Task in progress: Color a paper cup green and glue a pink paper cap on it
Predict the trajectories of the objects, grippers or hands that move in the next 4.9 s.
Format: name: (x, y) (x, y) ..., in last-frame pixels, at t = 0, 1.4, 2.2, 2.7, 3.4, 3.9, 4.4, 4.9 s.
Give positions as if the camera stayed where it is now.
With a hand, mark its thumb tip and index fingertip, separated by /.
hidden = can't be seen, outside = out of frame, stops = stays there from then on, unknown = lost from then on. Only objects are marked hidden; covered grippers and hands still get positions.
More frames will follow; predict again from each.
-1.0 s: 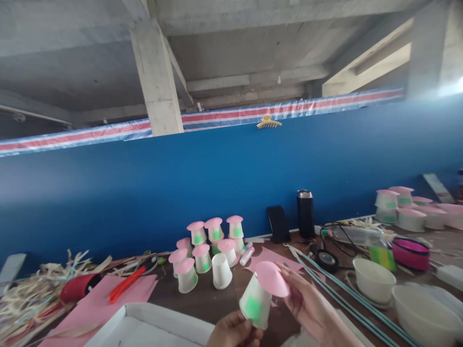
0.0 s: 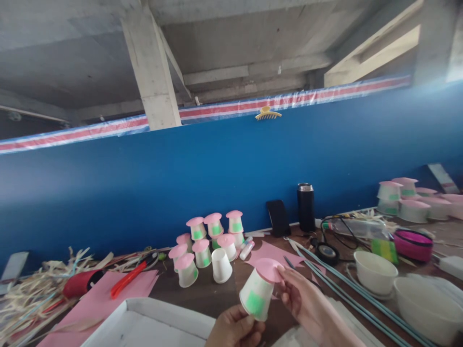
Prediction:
white paper cup with green patch: (257, 294) (253, 294) (253, 295) (246, 279) (255, 285) (270, 294) (269, 310) (270, 304)
pink paper cap: (270, 270) (262, 275) (262, 277) (279, 261) hidden hidden hidden hidden
left hand: (255, 315)/(257, 313) (255, 311)/(255, 308) (256, 313)/(257, 308) (248, 302)/(246, 296) (257, 308)/(255, 305) (258, 320)/(257, 311) (253, 319)/(257, 315) unknown
right hand: (278, 268)/(280, 267) (268, 278)/(272, 284) (268, 280)/(272, 285) (281, 263)/(283, 269) (262, 294)/(266, 256) (274, 298)/(270, 265) (269, 311)/(267, 264) (284, 261)/(280, 263)

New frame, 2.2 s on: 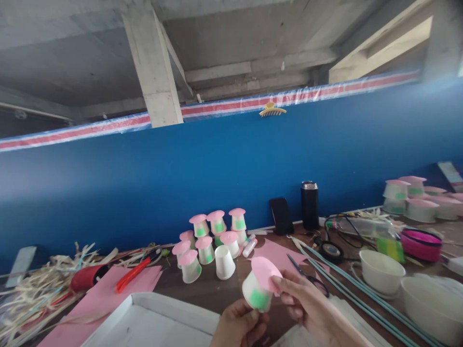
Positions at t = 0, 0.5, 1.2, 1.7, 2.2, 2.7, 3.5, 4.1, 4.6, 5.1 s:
white paper cup with green patch: (257, 292) (249, 276) (259, 282) (274, 291) (273, 307) (275, 301) stops
pink paper cap: (266, 274) (283, 259) hidden hidden hidden hidden (283, 282) stops
clear glue bottle with pink end: (250, 248) (250, 248) (250, 248) (250, 248) (250, 248) (250, 248) (250, 248) hidden hidden (293, 237)
left hand: (260, 309)/(261, 305) (252, 299)/(250, 292) (262, 305)/(259, 302) (262, 316)/(261, 307) (257, 315)/(260, 312) unknown
right hand: (273, 277)/(277, 282) (285, 261)/(287, 266) (266, 291)/(270, 254) (279, 295)/(274, 263) (273, 307)/(271, 262) (289, 259)/(284, 261) (324, 252)/(320, 252) (315, 257)/(311, 256) (305, 256)/(299, 257) (302, 249)/(295, 254)

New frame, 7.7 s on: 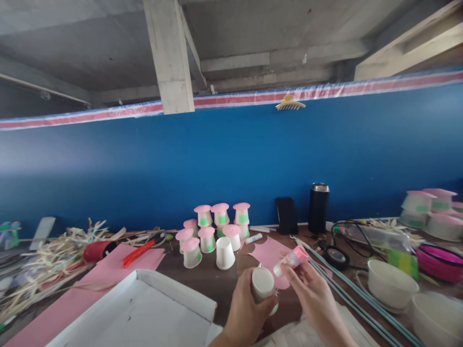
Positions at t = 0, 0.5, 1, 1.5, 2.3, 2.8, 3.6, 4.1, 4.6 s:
white paper cup with green patch: (264, 288) (269, 292) (272, 297) stops
left hand: (273, 298)/(262, 272) (276, 308)/(268, 279) (280, 316)/(274, 286) (279, 320)/(275, 282) (287, 319)/(272, 285) (284, 318)/(271, 286) stops
right hand: (282, 269)/(283, 265) (280, 267)/(280, 272) (282, 267)/(279, 271) (289, 260)/(282, 264) (282, 264)/(283, 273) (281, 266)/(282, 272) (280, 265)/(279, 271) (280, 265)/(279, 271) (283, 264)/(285, 273)

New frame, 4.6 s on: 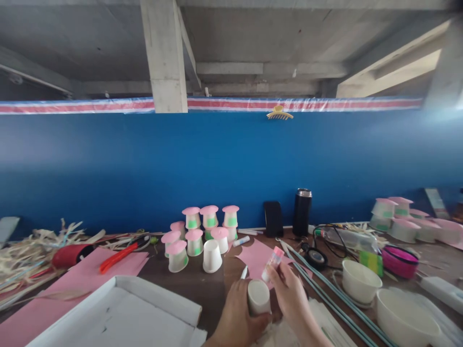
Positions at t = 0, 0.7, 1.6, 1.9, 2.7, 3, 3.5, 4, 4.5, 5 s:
left hand: (264, 317)/(257, 285) (267, 316)/(257, 286) (263, 310)/(254, 282) (258, 310)/(253, 280) (262, 309)/(254, 279) (260, 311)/(252, 273) (261, 312)/(253, 273) (261, 312)/(253, 273) (260, 314)/(251, 272) (264, 307)/(250, 273)
right hand: (268, 265)/(269, 274) (265, 266)/(263, 271) (264, 267)/(265, 274) (265, 267)/(263, 268) (264, 269)/(264, 267) (264, 269)/(263, 265) (265, 267)/(265, 270) (266, 268)/(268, 273) (271, 262)/(269, 265) (268, 263)/(265, 263)

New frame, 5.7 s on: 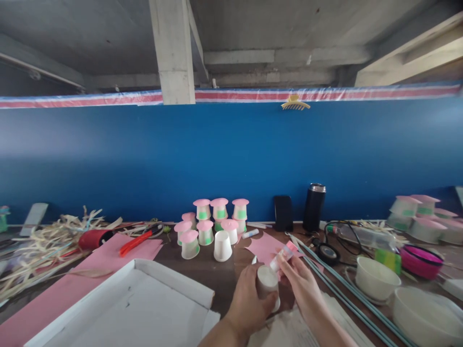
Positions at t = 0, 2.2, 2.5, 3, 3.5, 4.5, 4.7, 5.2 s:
clear glue bottle with pink end: (284, 255) (282, 257) (281, 257) (281, 257) (287, 255) (276, 259) (275, 260) (289, 253)
right hand: (278, 256)/(275, 259) (278, 259)/(276, 260) (277, 259)/(276, 263) (276, 261)/(277, 266) (285, 254)/(283, 261) (274, 265)/(270, 266) (274, 266)/(268, 262) (289, 253)/(284, 254)

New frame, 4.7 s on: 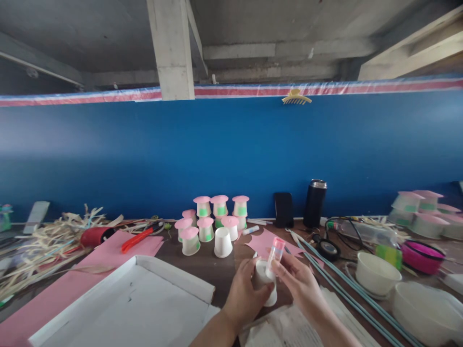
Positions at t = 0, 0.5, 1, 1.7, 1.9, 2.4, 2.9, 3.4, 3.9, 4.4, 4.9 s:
clear glue bottle with pink end: (275, 255) (289, 249) (283, 250) (285, 252) (287, 251) (284, 253) (282, 252) (281, 251) (277, 249) (274, 249) (278, 248)
left hand: (270, 286)/(266, 259) (270, 289)/(260, 255) (277, 297)/(260, 259) (275, 294)/(268, 270) (276, 294)/(271, 269) (276, 296)/(271, 269) stops
right hand: (274, 261)/(269, 258) (289, 248)/(284, 250) (282, 250)/(277, 251) (286, 250)/(280, 255) (285, 248)/(278, 249) (283, 250)/(274, 249) (280, 251)/(274, 252) (278, 252)/(274, 252) (273, 252)/(271, 249) (271, 252)/(267, 242) (276, 249)/(271, 246)

